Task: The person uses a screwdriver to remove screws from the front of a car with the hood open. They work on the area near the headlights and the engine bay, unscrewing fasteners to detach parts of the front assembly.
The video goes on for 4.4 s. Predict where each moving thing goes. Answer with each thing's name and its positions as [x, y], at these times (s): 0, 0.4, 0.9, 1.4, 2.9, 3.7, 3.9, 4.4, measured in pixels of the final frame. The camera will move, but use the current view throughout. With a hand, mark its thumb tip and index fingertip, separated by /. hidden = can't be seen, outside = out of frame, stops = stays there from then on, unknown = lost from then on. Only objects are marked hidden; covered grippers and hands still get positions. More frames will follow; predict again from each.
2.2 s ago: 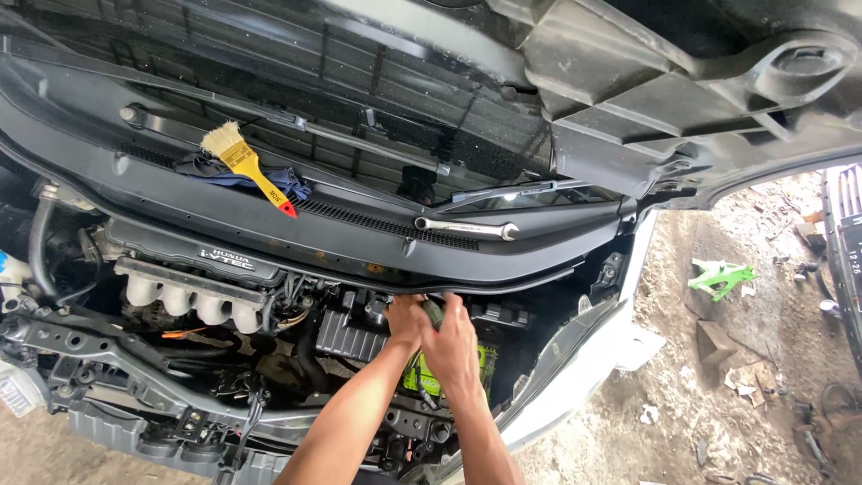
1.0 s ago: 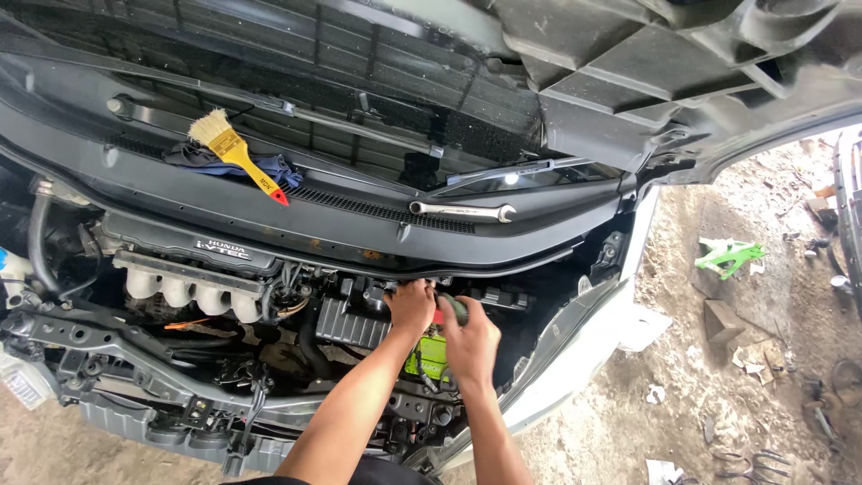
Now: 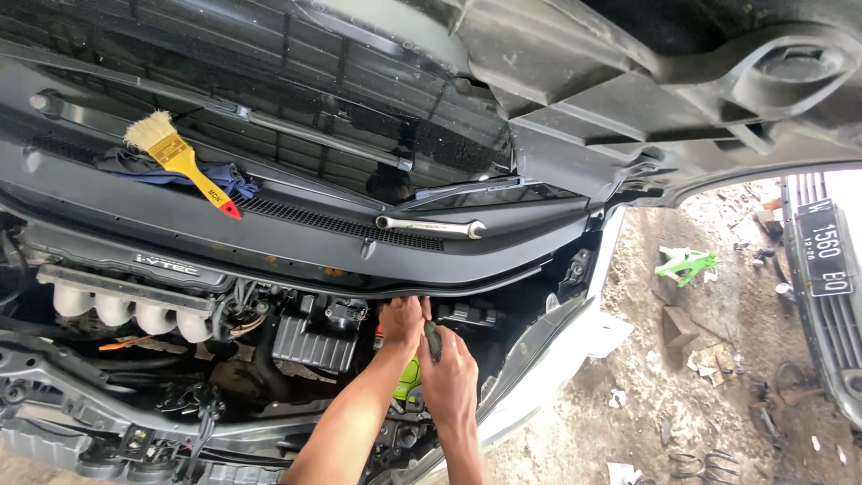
green-handled screwdriver: [431, 333] [434, 333] [432, 331] [428, 327] [423, 310] [433, 310] [432, 310] [444, 312]
left hand: [418, 308]/[425, 325] [421, 309]/[420, 318] [417, 303]/[414, 318] [415, 297]/[416, 319] [413, 298]/[412, 304] [399, 311]/[403, 292] [411, 292]/[398, 294] [404, 292]/[393, 288]
right hand: [423, 339]/[438, 326] [426, 337]/[440, 323] [424, 336]/[439, 324] [418, 328]/[433, 319] [412, 308]/[424, 300] [425, 309]/[439, 296] [421, 304]/[446, 296] [426, 306]/[458, 312]

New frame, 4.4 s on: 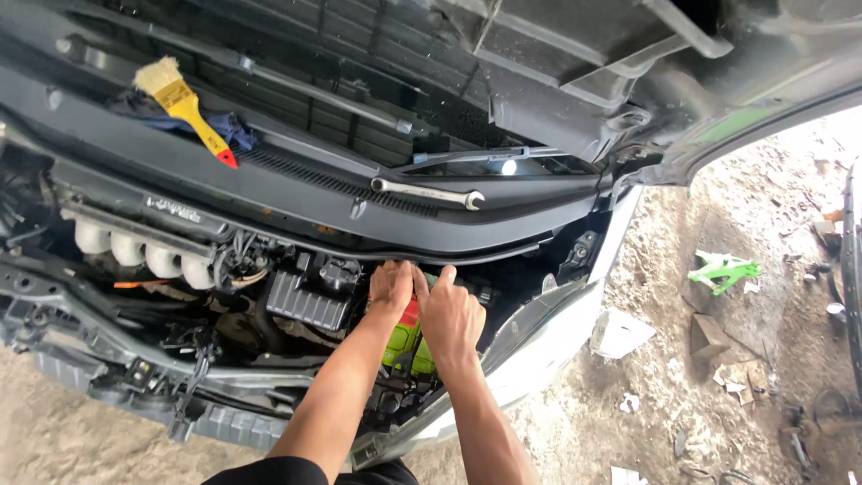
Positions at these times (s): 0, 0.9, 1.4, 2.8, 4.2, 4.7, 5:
green-handled screwdriver: [430, 282] [548, 379] [679, 319] [700, 271] [706, 272] stops
left hand: [405, 267]/[396, 263] [521, 323]/[513, 318] [600, 274]/[599, 256] [598, 262]/[596, 251] stops
right hand: [410, 273]/[445, 284] [535, 385]/[558, 373] [676, 329]/[694, 313] [689, 271]/[708, 251] [705, 279]/[732, 249] [702, 275]/[738, 250] [716, 278]/[740, 252]

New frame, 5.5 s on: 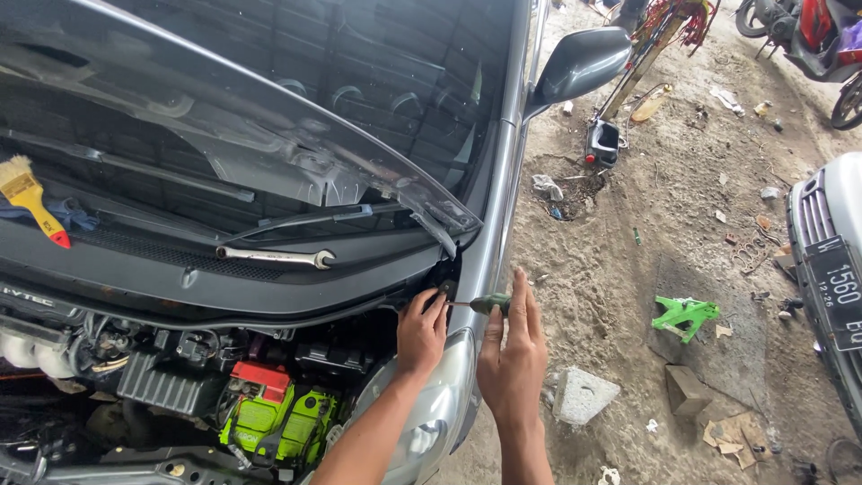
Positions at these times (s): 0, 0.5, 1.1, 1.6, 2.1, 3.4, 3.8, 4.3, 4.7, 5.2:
green-handled screwdriver: [486, 304] [486, 313] [484, 308] [478, 300] [456, 287] [475, 279] [471, 282] [478, 277] [487, 275] [488, 288]
left hand: [444, 307]/[445, 293] [444, 308]/[444, 293] [443, 307]/[445, 292] [451, 290]/[449, 278] stops
right hand: [493, 313]/[523, 271] [484, 315]/[508, 288] [490, 319]/[513, 279] [478, 305]/[495, 272] [462, 269]/[469, 244] [482, 275]/[496, 253] [475, 280]/[486, 257] [488, 276]/[498, 245] [501, 279]/[519, 238] [475, 271]/[502, 296]

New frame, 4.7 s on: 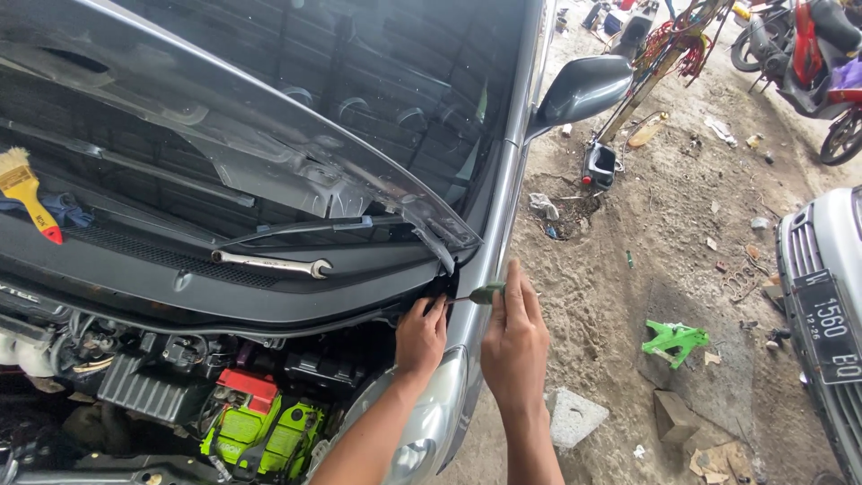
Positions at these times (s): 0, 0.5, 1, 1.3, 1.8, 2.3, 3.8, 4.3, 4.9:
green-handled screwdriver: [482, 295] [482, 308] [392, 391] [252, 438] [184, 429] [180, 407] [165, 403] [152, 412] [172, 445]
left hand: [444, 308]/[445, 295] [447, 309]/[446, 297] [385, 348]/[382, 327] [261, 416]/[251, 405] [222, 402]/[222, 391] [234, 399]/[235, 391] [228, 400]/[235, 403] [225, 402]/[233, 401] [213, 411]/[224, 404]
right hand: [496, 299]/[515, 259] [470, 291]/[497, 317] [381, 392]/[392, 375] [239, 451]/[264, 426] [171, 438]/[195, 414] [154, 403]/[200, 413] [141, 391]/[192, 397] [138, 389]/[190, 402] [148, 449]/[188, 444]

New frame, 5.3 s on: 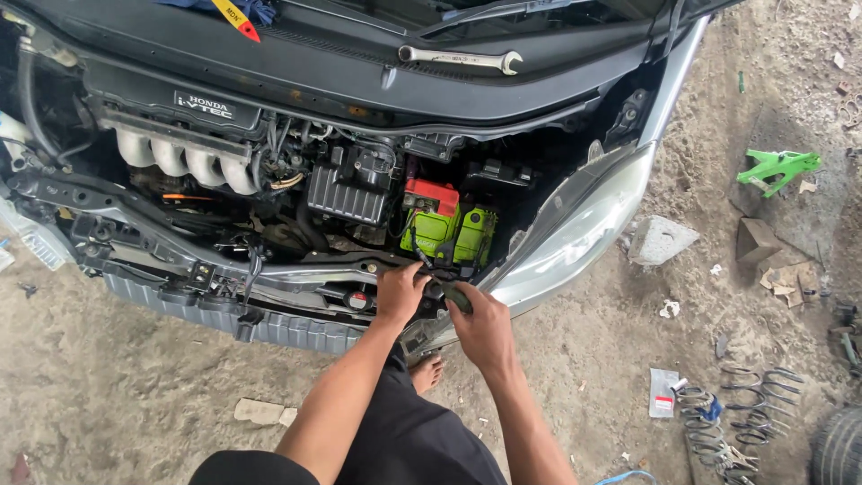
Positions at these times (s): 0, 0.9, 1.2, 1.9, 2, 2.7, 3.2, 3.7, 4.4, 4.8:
green-handled screwdriver: [453, 292] [440, 262] [426, 261] [435, 256] [434, 255] [427, 269] [431, 269] [432, 275] [429, 274] [429, 300]
left hand: [427, 276]/[420, 264] [428, 265]/[422, 270] [427, 262]/[418, 275] [430, 261]/[419, 279] [427, 263]/[419, 273] [424, 268]/[419, 272] [425, 267]/[419, 277] [424, 267]/[421, 272] [420, 273]/[422, 268] [404, 288]/[407, 274]
right hand: [447, 302]/[454, 286] [439, 244]/[461, 257] [421, 254]/[442, 256] [428, 257]/[451, 253] [435, 257]/[451, 254] [414, 268]/[446, 257] [427, 265]/[451, 272] [424, 273]/[457, 269] [418, 268]/[447, 271] [418, 301]/[436, 306]

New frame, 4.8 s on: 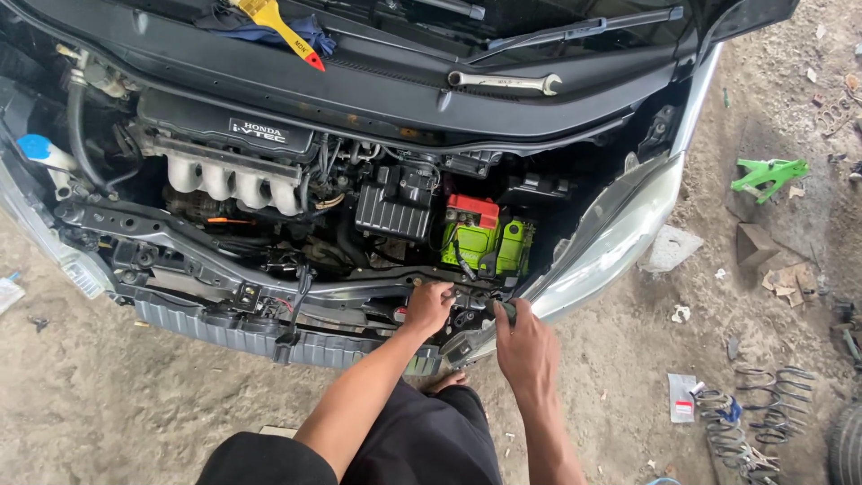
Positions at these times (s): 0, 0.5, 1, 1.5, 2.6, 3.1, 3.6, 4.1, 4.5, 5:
green-handled screwdriver: [501, 306] [488, 301] [465, 296] [476, 298] [477, 299] [478, 293] [484, 286] [484, 290] [479, 290] [474, 293]
right hand: [494, 307]/[505, 312] [477, 304]/[493, 318] [458, 286]/[479, 304] [470, 288]/[490, 301] [480, 301]/[485, 290] [469, 290]/[488, 286] [483, 282]/[494, 282] [480, 285]/[492, 284] [477, 283]/[494, 286] [474, 281]/[482, 273]

